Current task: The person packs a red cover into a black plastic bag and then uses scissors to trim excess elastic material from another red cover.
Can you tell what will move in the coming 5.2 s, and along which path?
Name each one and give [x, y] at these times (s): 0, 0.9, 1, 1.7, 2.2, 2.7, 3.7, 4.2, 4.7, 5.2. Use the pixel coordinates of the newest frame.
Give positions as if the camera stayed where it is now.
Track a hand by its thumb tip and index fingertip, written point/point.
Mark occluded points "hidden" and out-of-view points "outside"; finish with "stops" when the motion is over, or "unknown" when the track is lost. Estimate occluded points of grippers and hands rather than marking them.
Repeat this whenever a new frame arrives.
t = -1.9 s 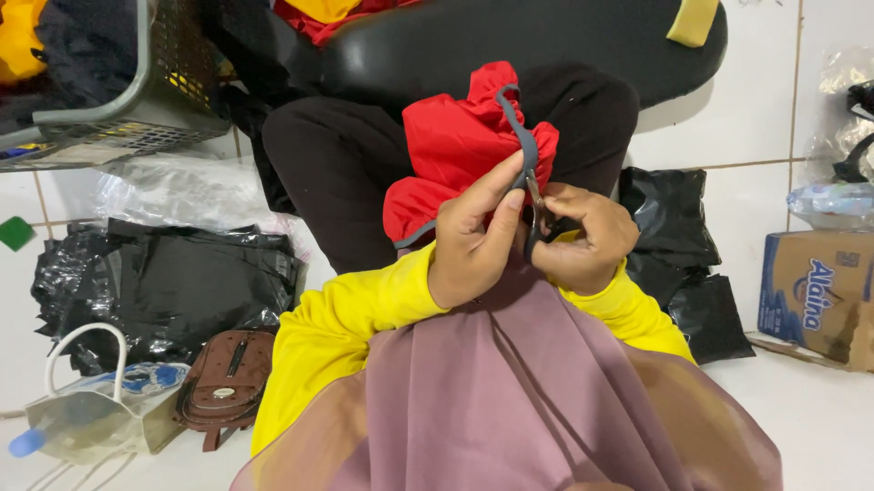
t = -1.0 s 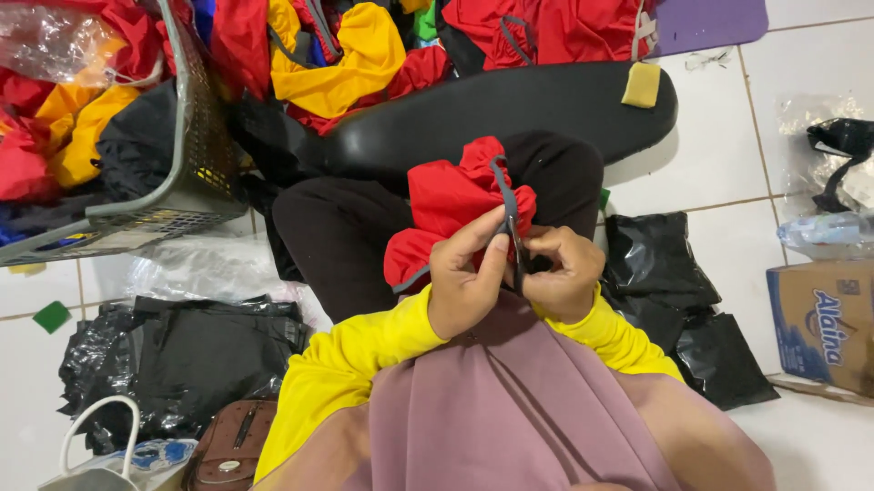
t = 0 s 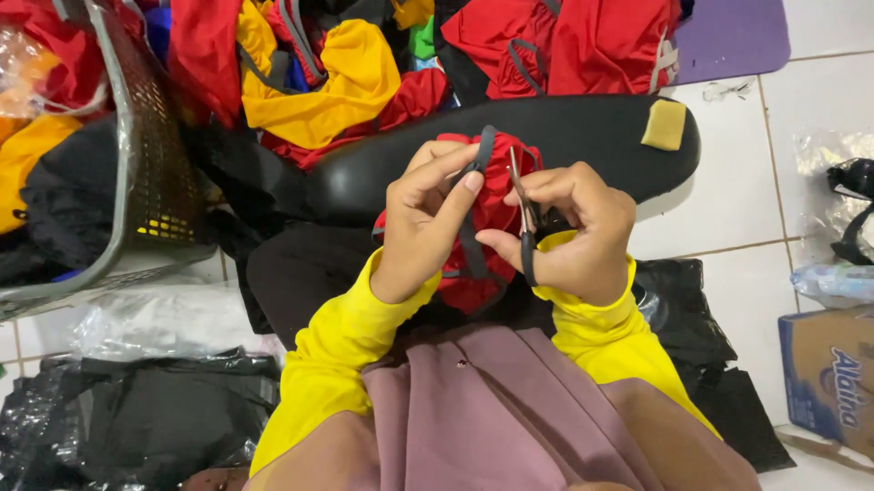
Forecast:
red cover with gray elastic trim: [489, 205] [420, 174] [418, 171] [412, 161] [413, 159] [438, 220] [424, 209] [414, 197] [372, 193] [416, 171]
black-handled scissors: [526, 215] [498, 218] [490, 217] [493, 215] [491, 213] [496, 168] [498, 149] [541, 151] [502, 150] [536, 132]
left hand: [473, 172]/[481, 141] [452, 161]/[437, 123] [457, 168]/[439, 125] [468, 181]/[449, 146] [462, 180]/[444, 143] [444, 169]/[456, 147] [406, 147]/[404, 151] [314, 114]/[322, 134] [478, 180]/[468, 155] [384, 131]/[384, 138]
right hand: [477, 227]/[528, 200] [467, 228]/[506, 208] [464, 226]/[499, 209] [471, 220]/[502, 207] [463, 217]/[494, 204] [475, 209]/[458, 168] [486, 167]/[481, 150] [525, 173]/[525, 162] [471, 174]/[489, 154] [504, 155]/[523, 135]

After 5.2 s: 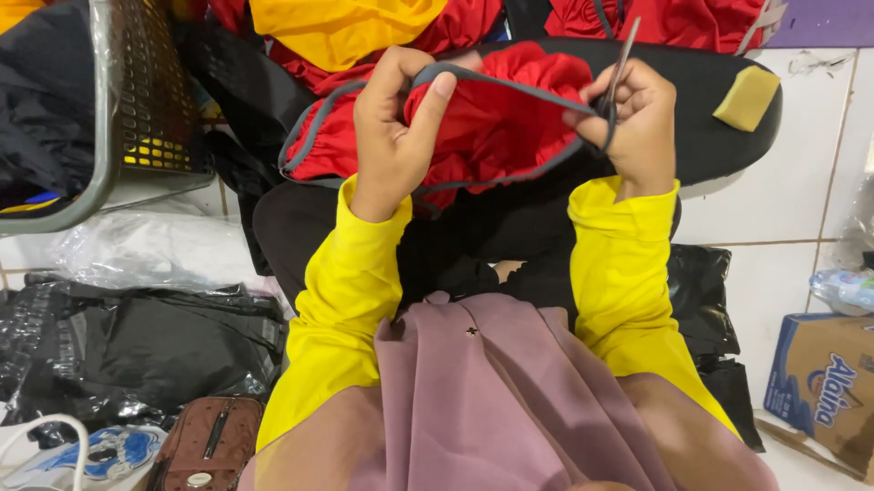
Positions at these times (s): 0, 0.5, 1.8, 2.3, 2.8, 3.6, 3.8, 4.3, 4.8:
red cover with gray elastic trim: [464, 125] [465, 139] [493, 96] [507, 168] [507, 162] [488, 124] [482, 122] [486, 135] [479, 139]
black-handled scissors: [612, 93] [654, 111] [662, 103] [681, 148] [665, 146] [642, 112] [607, 150] [600, 150] [600, 137]
left hand: [446, 77]/[442, 85] [414, 57]/[417, 69] [390, 109]/[394, 132] [396, 108]/[392, 134] [402, 92]/[402, 117] [531, 155]/[500, 143] [523, 151]/[511, 141] [503, 141]/[513, 158] [521, 184]/[509, 163]
right hand: [564, 116]/[595, 95] [622, 126]/[631, 119] [617, 117]/[644, 94] [643, 172]/[662, 163] [625, 167]/[641, 154] [591, 108]/[625, 107] [551, 193]/[577, 143] [550, 171]/[573, 157] [555, 144]/[575, 136]

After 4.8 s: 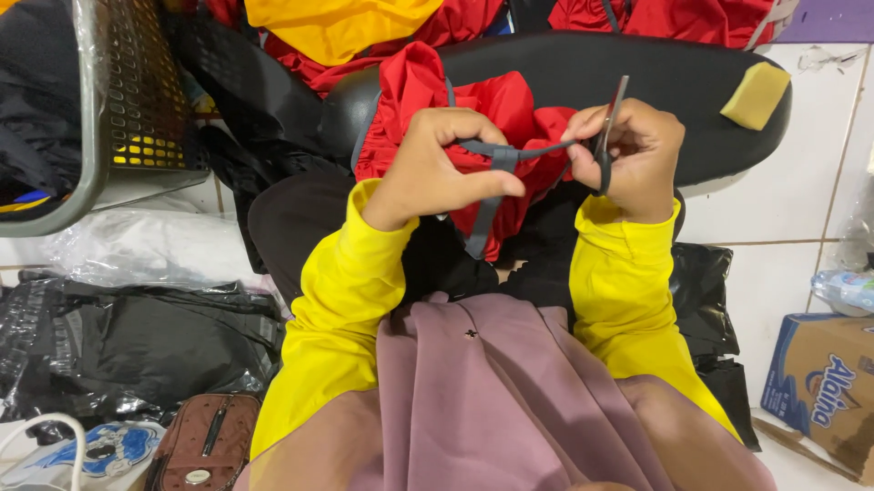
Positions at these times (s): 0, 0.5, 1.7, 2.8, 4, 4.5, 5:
red cover with gray elastic trim: [481, 139] [478, 120] [441, 104] [444, 100] [483, 148] [529, 174] [524, 171]
black-handled scissors: [605, 136] [637, 114] [552, 161] [550, 163] [611, 144] [698, 130] [682, 131]
left hand: [524, 187]/[511, 165] [530, 166]/[494, 189] [518, 140]/[532, 122] [530, 146]/[543, 126] [380, 111]/[403, 115] [425, 105]/[408, 132] [430, 86]/[416, 121]
right hand: [558, 144]/[579, 136] [594, 105]/[616, 104] [531, 163]/[576, 176] [538, 170]/[565, 176] [574, 162]/[583, 154] [683, 166]/[671, 160] [665, 155]/[663, 130]

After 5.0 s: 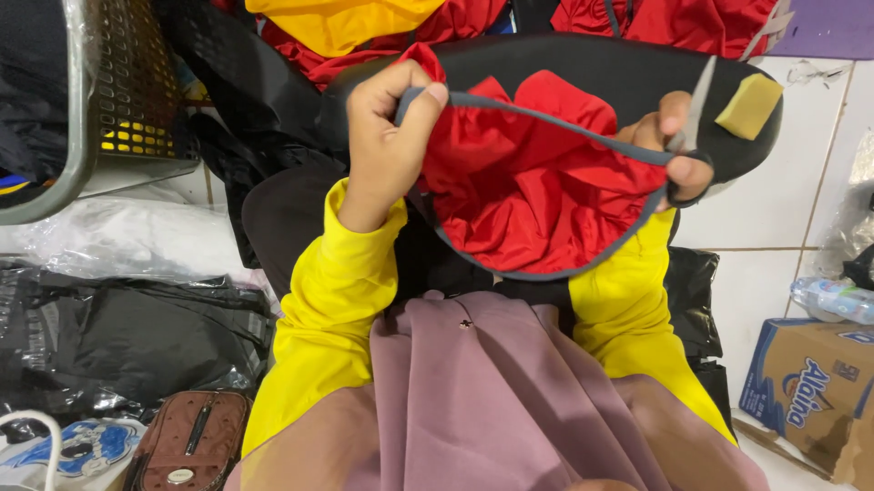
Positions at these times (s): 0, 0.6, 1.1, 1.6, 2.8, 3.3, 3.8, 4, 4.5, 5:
red cover with gray elastic trim: [530, 175] [441, 147] [429, 146] [456, 186] [456, 448] [596, 430] [654, 410] [596, 392] [542, 388] outside
black-handled scissors: [687, 140] [593, 165] [547, 152] [561, 183] [749, 474] [850, 416] outside [829, 357] [687, 444] [793, 451]
left hand: [439, 85]/[423, 120] [563, 206]/[539, 168] [534, 143]/[514, 157] [427, 120]/[385, 166] [262, 411]/[246, 411] [413, 370]/[405, 406] [464, 425]/[447, 429] [413, 402]/[385, 421] outside/[579, 391] outside/[627, 465]
right hand: [668, 164]/[668, 139] [556, 191]/[553, 141] [509, 161]/[554, 102] [553, 204]/[562, 157] [688, 479]/[702, 455] [789, 423]/[815, 390] [842, 368]/[856, 330] [788, 383]/[767, 328] [638, 467]/[614, 394] outside/[733, 370]

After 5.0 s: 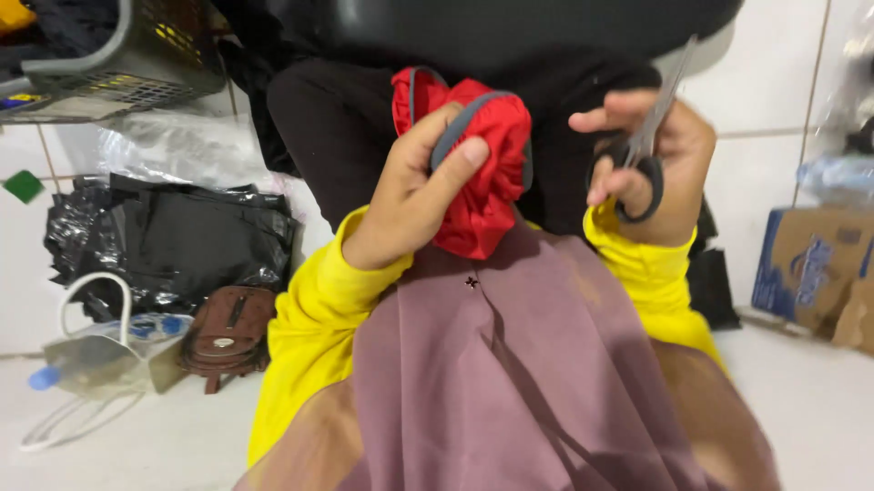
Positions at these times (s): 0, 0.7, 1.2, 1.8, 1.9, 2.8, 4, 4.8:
red cover with gray elastic trim: [478, 166] [434, 153] [424, 146] [434, 149] [434, 147] [428, 126] [443, 165] [454, 114]
black-handled scissors: [645, 139] [575, 152] [607, 156] [608, 173] [609, 173] [574, 111] [597, 156] [698, 108]
left hand: [482, 140]/[501, 133] [390, 105]/[412, 75] [349, 109]/[371, 98] [340, 150]/[384, 122] [368, 182]/[386, 131] [414, 119]/[414, 98] [376, 115]/[376, 77] [315, 117]/[288, 128]
right hand: [611, 186]/[611, 106] [533, 178]/[539, 134] [559, 171]/[570, 132] [566, 188]/[578, 147] [566, 186]/[578, 147] [519, 129]/[554, 79] [560, 168]/[562, 143] [660, 91]/[698, 72]

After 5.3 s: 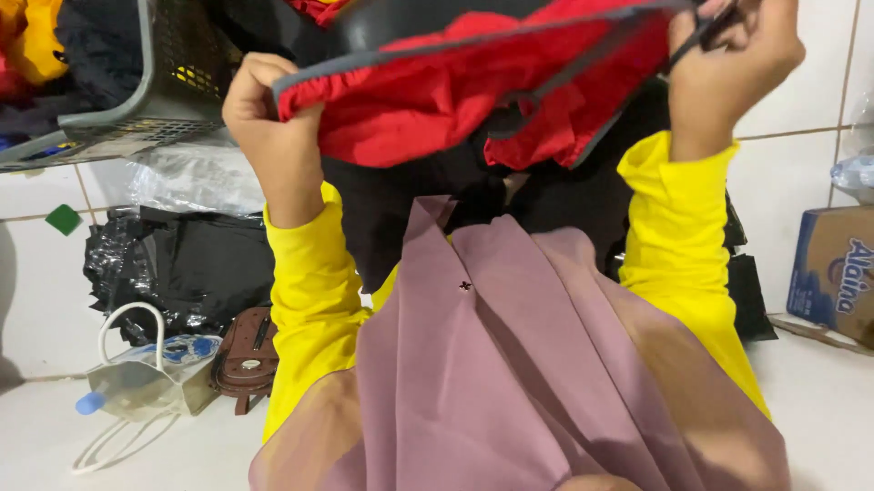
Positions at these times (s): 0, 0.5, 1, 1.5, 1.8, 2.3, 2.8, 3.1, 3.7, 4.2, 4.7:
red cover with gray elastic trim: [478, 85] [487, 35] [479, 18] outside [503, 3] [504, 19] [494, 17] [494, 17] [494, 17] [494, 17] [485, 10]
black-handled scissors: [710, 25] [785, 16] outside [772, 14] [699, 116] hidden hidden hidden hidden hidden hidden
left hand: [317, 84]/[295, 103] [248, 109]/[229, 105] outside [307, 60]/[317, 45] [380, 59]/[382, 44] [431, 77]/[433, 53] [556, 94]/[555, 34] [558, 88]/[554, 35] [567, 89]/[553, 27] [570, 101]/[558, 28] [561, 56]/[545, 47]
right hand: outside [769, 14]/outside outside [752, 24]/outside [675, 121]/[723, 107] [659, 141]/[652, 158] [739, 23]/[749, 21] outside outside outside outside

